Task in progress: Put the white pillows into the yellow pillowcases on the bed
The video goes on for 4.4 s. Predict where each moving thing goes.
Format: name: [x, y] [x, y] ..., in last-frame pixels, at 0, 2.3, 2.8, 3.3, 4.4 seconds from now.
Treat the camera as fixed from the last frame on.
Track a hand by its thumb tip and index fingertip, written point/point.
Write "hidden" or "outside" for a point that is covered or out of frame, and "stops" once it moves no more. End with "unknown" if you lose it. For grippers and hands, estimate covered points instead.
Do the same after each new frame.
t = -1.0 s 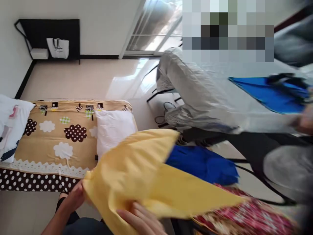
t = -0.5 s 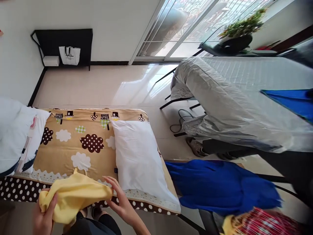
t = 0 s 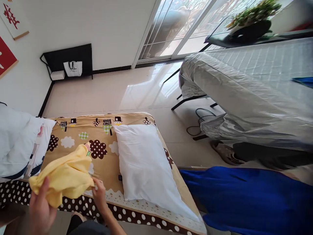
yellow pillowcase: [65, 175] [87, 141] [89, 148] [89, 145] [90, 142]
left hand: [49, 178]/[46, 171] [64, 132]/[60, 130] [59, 155]/[57, 157] [63, 145]/[62, 142] [69, 128]/[67, 127]
right hand: [98, 182]/[95, 178] [110, 133]/[114, 131] [117, 155]/[119, 157] [113, 142]/[114, 139] [115, 126]/[118, 127]

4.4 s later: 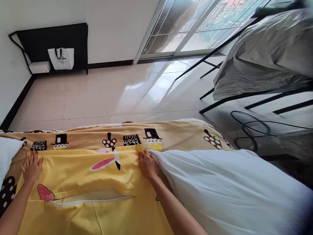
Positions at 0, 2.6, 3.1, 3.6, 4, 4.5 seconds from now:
yellow pillowcase: [88, 196] [49, 222] [49, 222] [49, 222] [49, 222] [48, 200]
white pillow: [230, 193] [144, 225] outside outside outside [141, 217]
right hand: [143, 150]/[145, 150] outside/[159, 223] outside outside unknown

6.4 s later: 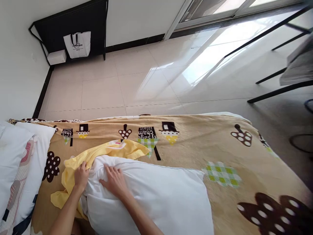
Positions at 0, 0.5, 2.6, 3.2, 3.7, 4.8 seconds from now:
yellow pillowcase: [86, 162] [88, 163] [83, 166] [86, 166] [87, 169] [74, 165]
white pillow: [147, 198] hidden [138, 196] [132, 209] [125, 211] [124, 187]
left hand: [86, 168]/[87, 167] [88, 174]/[91, 171] [86, 212]/[87, 214] [103, 167]/[106, 163] [109, 170]/[112, 171] [86, 167]/[84, 160]

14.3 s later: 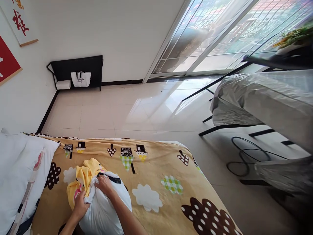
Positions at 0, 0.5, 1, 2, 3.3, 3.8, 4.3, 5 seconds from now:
yellow pillowcase: [84, 176] [90, 179] [88, 175] [87, 173] [83, 176] [78, 184] [75, 180] [76, 178]
white pillow: [104, 208] [99, 216] [99, 210] [99, 204] [86, 207] [77, 213] [68, 212] [68, 208]
left hand: [86, 204]/[88, 195] [86, 190]/[89, 189] [82, 195]/[84, 187] [78, 193]/[80, 188] [63, 197]/[66, 188] [69, 196]/[72, 190] [59, 194]/[63, 190] [63, 193]/[70, 186]
right hand: [96, 184]/[97, 183] [90, 194]/[90, 194] [92, 185]/[93, 182] [89, 199]/[89, 186] [88, 207]/[90, 183] [75, 233]/[73, 205] [66, 203]/[62, 192] [70, 190]/[65, 182]

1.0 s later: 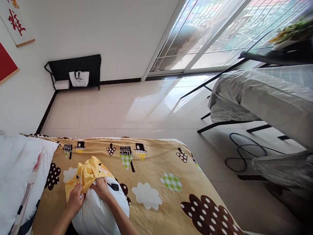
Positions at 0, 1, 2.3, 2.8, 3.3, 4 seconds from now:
yellow pillowcase: [87, 174] [86, 172] [82, 176] [77, 184] [74, 180] [75, 178]
white pillow: [99, 209] [99, 203] [86, 206] [76, 213] [68, 212] [67, 208]
left hand: [82, 194]/[83, 187] [78, 193]/[80, 188] [62, 197]/[66, 188] [68, 195]/[71, 190] [58, 195]/[63, 190] [62, 193]/[70, 186]
right hand: [92, 184]/[92, 181] [88, 199]/[89, 186] [87, 207]/[89, 182] [75, 233]/[73, 205] [65, 203]/[61, 192] [69, 190]/[64, 182]

